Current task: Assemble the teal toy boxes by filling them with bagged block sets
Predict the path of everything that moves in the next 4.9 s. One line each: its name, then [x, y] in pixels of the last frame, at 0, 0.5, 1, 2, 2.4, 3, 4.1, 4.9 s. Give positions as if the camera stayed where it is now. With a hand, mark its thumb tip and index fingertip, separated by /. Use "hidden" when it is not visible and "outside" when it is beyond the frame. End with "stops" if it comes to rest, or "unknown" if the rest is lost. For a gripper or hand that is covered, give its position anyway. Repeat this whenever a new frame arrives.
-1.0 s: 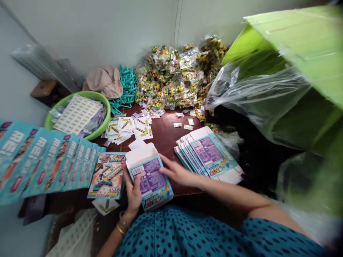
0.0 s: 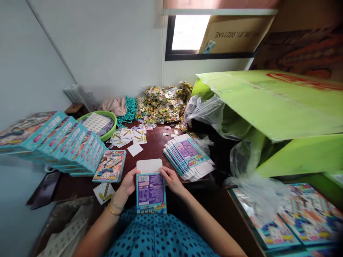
teal toy box: [151, 190] [151, 196] [152, 197] [154, 160] [143, 160] [139, 148] [134, 180] [144, 154]
small pale green packet: hidden hidden hidden hidden [171, 136] [159, 132] hidden hidden
left hand: [142, 171]/[145, 167] [143, 174]/[147, 172] [138, 180]/[143, 178] [138, 180]/[136, 169] [154, 184]/[154, 167] [133, 152]/[137, 151] [108, 171]/[115, 171] [145, 166]/[150, 159]
right hand: [160, 168]/[159, 175] [152, 172]/[148, 174] [151, 181]/[145, 177] [151, 178]/[148, 167] [164, 157]/[161, 155] [161, 134]/[160, 132] [151, 189]/[147, 177] [171, 131]/[170, 130]

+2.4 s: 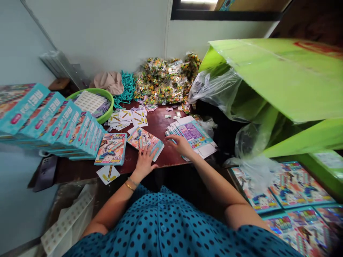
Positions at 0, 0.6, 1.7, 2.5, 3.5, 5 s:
teal toy box: [145, 143] [142, 132] [138, 163] [148, 138] stops
clear bag of colored blocks: hidden hidden hidden hidden [150, 134] [173, 143]
small pale green packet: [176, 118] [162, 114] hidden hidden hidden hidden
left hand: [158, 165]/[157, 150] [136, 135]/[140, 134] [110, 156]/[117, 155] [149, 149]/[154, 142] [148, 131]/[147, 131] [158, 147]/[153, 138]
right hand: [168, 140]/[165, 138] [163, 117]/[162, 114] [155, 170]/[150, 159] [176, 113]/[174, 111] [200, 107]/[199, 108] [170, 146]/[170, 140]

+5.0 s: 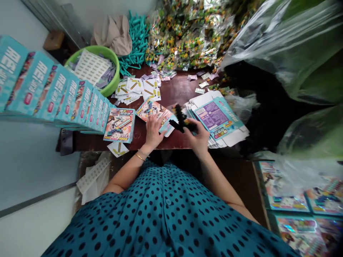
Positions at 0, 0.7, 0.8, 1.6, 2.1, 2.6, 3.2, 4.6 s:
teal toy box: [155, 116] [159, 110] [161, 111] [162, 121] [165, 131] [149, 120] hidden [141, 117]
clear bag of colored blocks: [189, 125] [170, 119] [174, 119] hidden hidden [151, 122] hidden hidden
left hand: [168, 128]/[164, 117] [163, 114]/[165, 108] [170, 120]/[171, 113] [144, 115]/[148, 109] [151, 132]/[157, 126] [134, 120]/[140, 120] unknown
right hand: [184, 129]/[186, 122] [180, 123]/[178, 116] [179, 119]/[179, 110] [178, 110]/[172, 106] [178, 131]/[172, 118] [141, 74]/[139, 75] [146, 76]/[147, 78] [148, 115]/[140, 113]

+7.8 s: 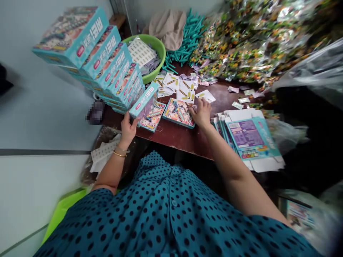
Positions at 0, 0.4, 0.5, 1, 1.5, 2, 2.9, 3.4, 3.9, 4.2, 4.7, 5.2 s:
teal toy box: [180, 113] [182, 128] [184, 128] [187, 144] [158, 103] [156, 99] stops
teal toy box: [144, 101] [151, 112] [146, 119] stops
teal toy box: [252, 139] [252, 139] [252, 139] [252, 139] [248, 135] [197, 126] [178, 145] [180, 149] [182, 151] [182, 152] [193, 151] [190, 125]
left hand: [139, 117]/[136, 110] [155, 132]/[154, 121] [161, 136]/[160, 126] [173, 155]/[180, 156] [169, 129]/[169, 115] [192, 130]/[188, 123] [172, 132]/[174, 135] [180, 134]/[184, 130] [180, 133]/[186, 124] [186, 141]/[187, 139] [186, 131]/[190, 126] [182, 123]/[185, 115]
right hand: [191, 107]/[198, 99] [191, 128]/[199, 116] [188, 139]/[198, 123] [201, 160]/[206, 147] [237, 138]/[247, 134] [195, 144]/[195, 134] [199, 140]/[189, 140] [197, 141]/[193, 137] [193, 141]/[190, 137] [194, 148]/[190, 139] [217, 145]/[219, 131] [202, 120]/[197, 117]

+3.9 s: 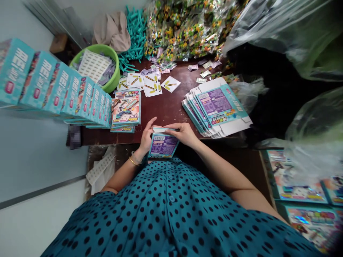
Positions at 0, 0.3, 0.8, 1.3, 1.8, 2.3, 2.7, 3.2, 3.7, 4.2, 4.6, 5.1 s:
teal toy box: [163, 143] [163, 145] [170, 139] [163, 115] [155, 123] [139, 118] [145, 114] [153, 111] [156, 118] [158, 116] [159, 109] [157, 114]
white instruction card: [171, 84] [171, 84] [171, 84] [171, 84] [171, 84] [171, 84] [167, 83] [181, 139] hidden hidden hidden hidden
small pale green packet: hidden hidden [202, 77] [202, 77] [191, 80] [172, 84] hidden hidden hidden hidden hidden hidden
left hand: [153, 129]/[156, 118] [159, 134]/[160, 131] [153, 125]/[157, 119] [152, 118]/[152, 110] [178, 118]/[180, 116] [127, 108]/[130, 109] [120, 102]/[124, 106] [136, 113]/[139, 111] [142, 127]/[145, 125] [161, 131]/[163, 128] [169, 118]/[173, 114] [167, 110]/[163, 102]
right hand: [165, 131]/[163, 128] [169, 137]/[164, 131] [181, 128]/[181, 114] [167, 109]/[163, 107] [181, 82]/[182, 84] [159, 96]/[157, 96] [163, 85]/[163, 80] [186, 138]/[178, 136] [188, 106]/[181, 99] [208, 66]/[205, 67] [191, 74]/[193, 71] [237, 67]/[242, 62]

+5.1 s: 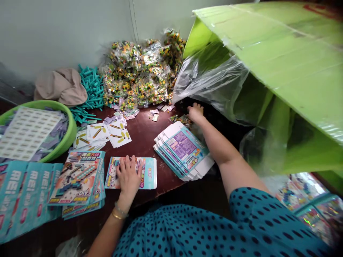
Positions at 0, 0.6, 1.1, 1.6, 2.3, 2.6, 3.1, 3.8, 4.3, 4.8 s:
teal toy box: [131, 173] [139, 183] [139, 183] [139, 183] [139, 183] [139, 183] [139, 183] [132, 177] [136, 173] [134, 174]
black block plates: hidden [155, 126] [130, 161] [127, 163] [130, 173] [119, 167] [138, 169] [160, 191] hidden hidden
clear bag of colored blocks: hidden hidden hidden [118, 179] [128, 183] [123, 175] [131, 183] [164, 201] [156, 191] [145, 180]
teal plastic stick: hidden hidden hidden hidden hidden [107, 132] [132, 179] [162, 195] [153, 186] [143, 175]
left hand: [141, 165]/[135, 155] [132, 163]/[142, 155] [123, 160]/[127, 153] [115, 161]/[126, 161] [124, 176]/[127, 169] [119, 170]/[121, 167] [136, 182]/[134, 176] [144, 194]/[144, 179] [158, 185]/[154, 169] [141, 185]/[141, 168]
right hand: [187, 113]/[189, 110] [161, 136]/[159, 136] [164, 122]/[167, 120] [120, 182]/[110, 179] [97, 114]/[95, 114] [116, 137]/[107, 138] [142, 187]/[148, 165] [171, 197]/[163, 176] [162, 169]/[164, 149] [148, 175]/[144, 167]

